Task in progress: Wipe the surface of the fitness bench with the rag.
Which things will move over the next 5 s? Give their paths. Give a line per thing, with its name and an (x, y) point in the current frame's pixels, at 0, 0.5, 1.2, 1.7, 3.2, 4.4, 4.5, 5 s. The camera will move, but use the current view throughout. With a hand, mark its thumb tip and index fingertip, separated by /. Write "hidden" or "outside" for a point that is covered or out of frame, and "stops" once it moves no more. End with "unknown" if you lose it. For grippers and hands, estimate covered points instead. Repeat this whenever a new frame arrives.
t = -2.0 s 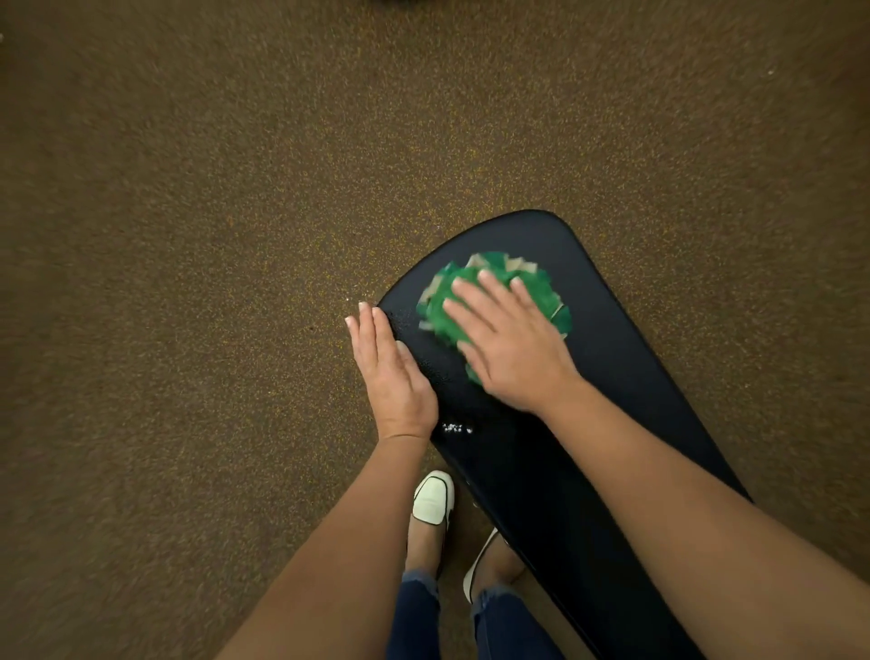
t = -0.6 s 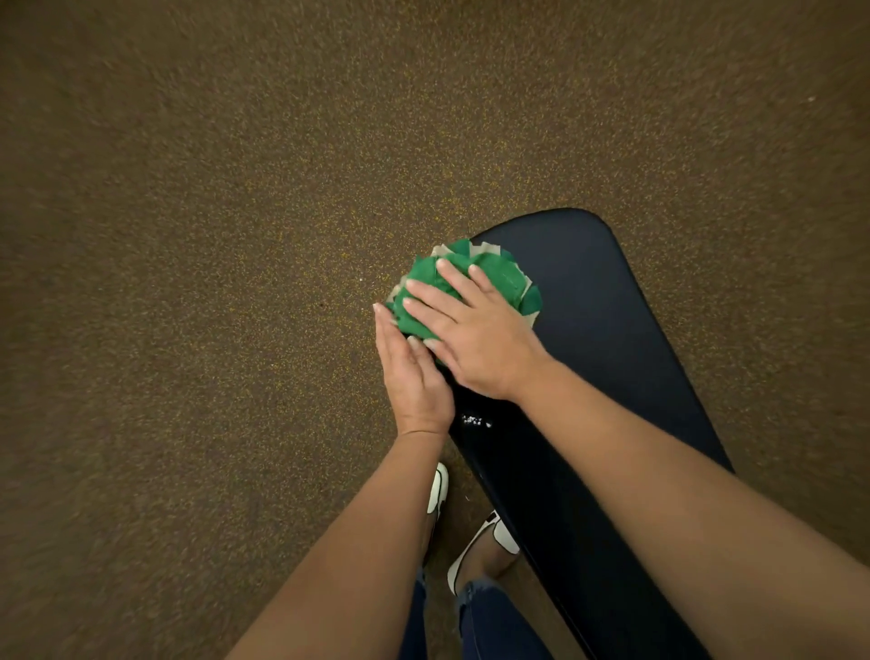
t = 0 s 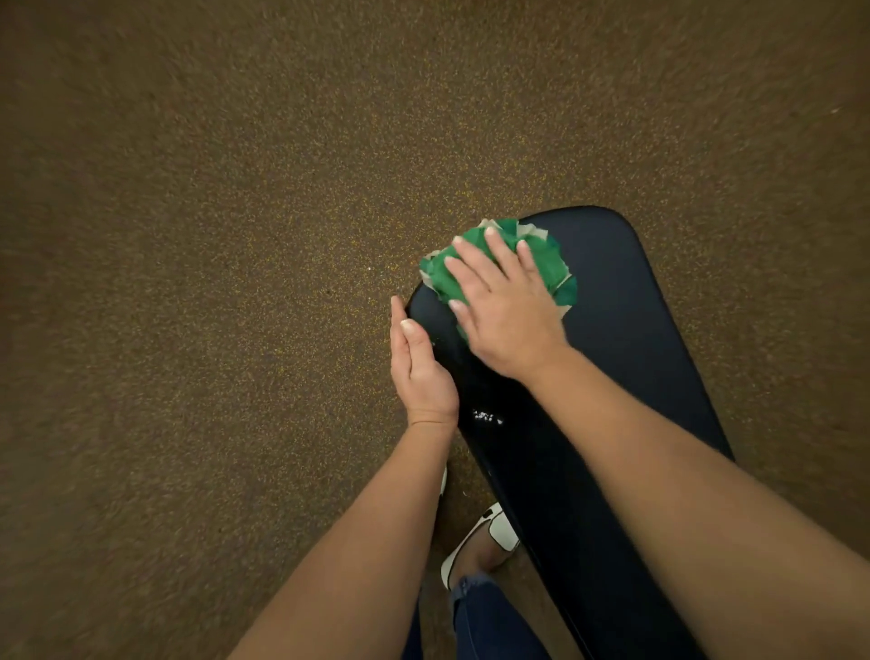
round green and beige rag: (499, 275) (462, 302) (493, 339) (525, 406) (519, 450) (592, 399) (621, 363) (548, 365)
left hand: (407, 318)/(399, 302) (382, 320)/(404, 298) (416, 311)/(410, 292) (434, 317)/(402, 289) (431, 313)/(408, 283) stops
right hand: (456, 300)/(455, 261) (416, 342)/(407, 305) (448, 375)/(441, 343) (496, 448)/(478, 400) (500, 505)/(470, 465) (555, 427)/(551, 376) (577, 367)/(589, 323) (488, 393)/(489, 344)

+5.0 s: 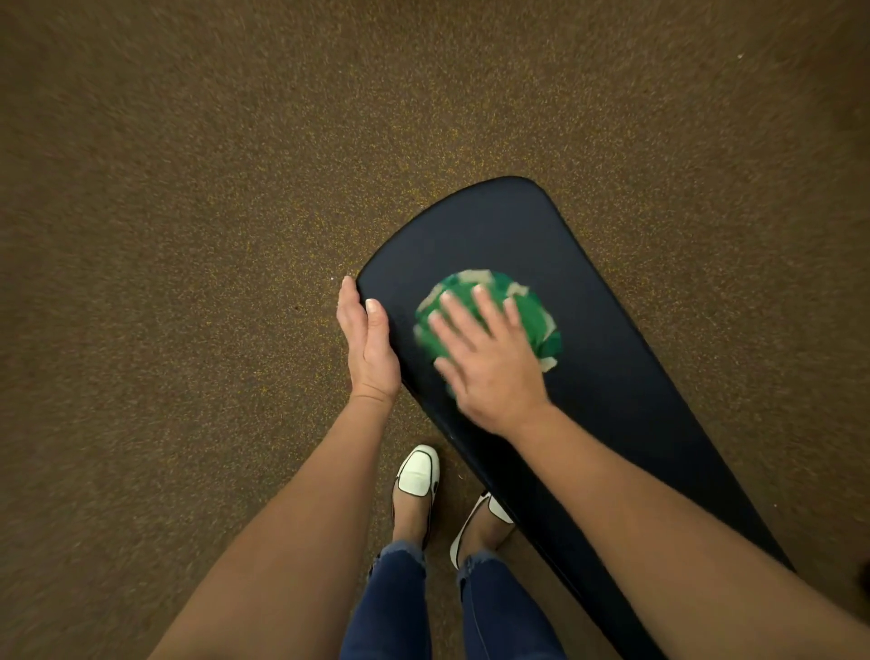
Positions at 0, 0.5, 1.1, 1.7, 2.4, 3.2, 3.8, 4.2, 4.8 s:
round green and beige rag: (487, 328) (463, 328) (428, 279) (419, 290) (388, 247) (375, 265) (399, 347) (434, 394) (484, 368)
left hand: (372, 302)/(349, 280) (366, 299)/(348, 280) (347, 277)/(330, 257) (457, 271)/(451, 233) (408, 252)/(381, 228) (386, 241)/(343, 261) (406, 330)/(372, 346) (457, 385)/(408, 381) (525, 392)/(508, 349)
right hand: (437, 363)/(432, 319) (430, 364)/(417, 326) (398, 311)/(385, 266) (536, 291)/(560, 258) (537, 302)/(551, 267) (534, 308)/(553, 263) (535, 311)/(553, 264) (533, 311)/(552, 267) (535, 315)/(552, 272)

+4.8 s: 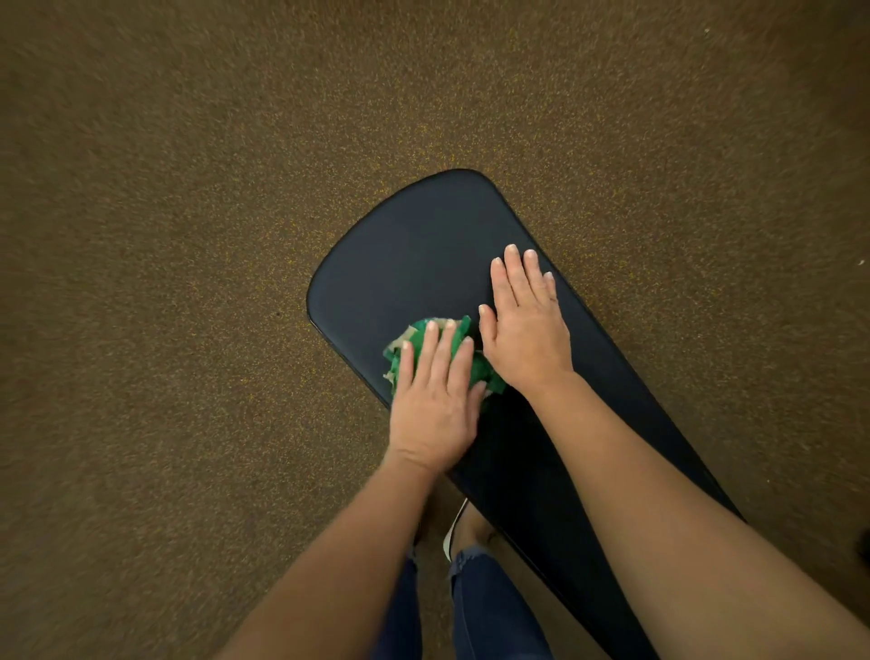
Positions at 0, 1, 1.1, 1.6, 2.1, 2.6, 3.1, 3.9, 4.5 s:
round green and beige rag: (440, 361) (445, 318) (447, 327) (486, 314) (510, 300) (534, 301) (608, 412) (636, 446) (617, 503)
left hand: (481, 381)/(464, 340) (461, 335)/(441, 269) (460, 324)/(441, 252) (403, 309)/(395, 271) (415, 312)/(410, 276) (421, 322)/(426, 288) (424, 330)/(437, 293) (443, 343)/(460, 312) (449, 352)/(467, 318)
right hand: (487, 305)/(503, 260) (466, 307)/(466, 279) (471, 306)/(467, 283) (421, 339)/(426, 292) (460, 306)/(472, 264) (494, 295)/(520, 258) (568, 384)/(606, 364) (602, 416)/(636, 399) (572, 468)/(608, 449)

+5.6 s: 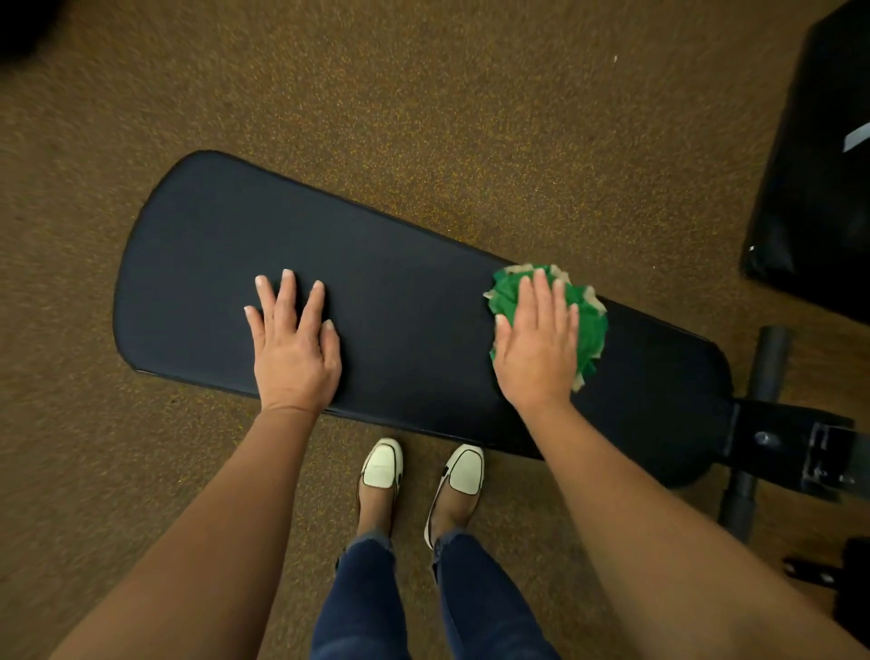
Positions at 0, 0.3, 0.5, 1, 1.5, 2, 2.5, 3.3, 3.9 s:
round green and beige rag: (548, 324) (478, 363) (563, 364) (578, 388) (587, 391) (594, 398) (660, 385) (597, 430) (598, 416)
left hand: (327, 320)/(315, 285) (355, 321)/(348, 286) (380, 323)/(375, 288) (413, 335)/(413, 299) (415, 335)/(412, 301) (455, 341)/(457, 307) (476, 339)/(480, 305) (485, 358)/(490, 326) (600, 384)/(604, 343)
right hand: (506, 318)/(532, 283) (434, 383)/(439, 337) (522, 355)/(550, 327) (533, 373)/(561, 348) (545, 376)/(567, 350) (552, 386)/(573, 355) (624, 363)/(646, 340) (558, 409)/(586, 387) (629, 401)/(616, 380)

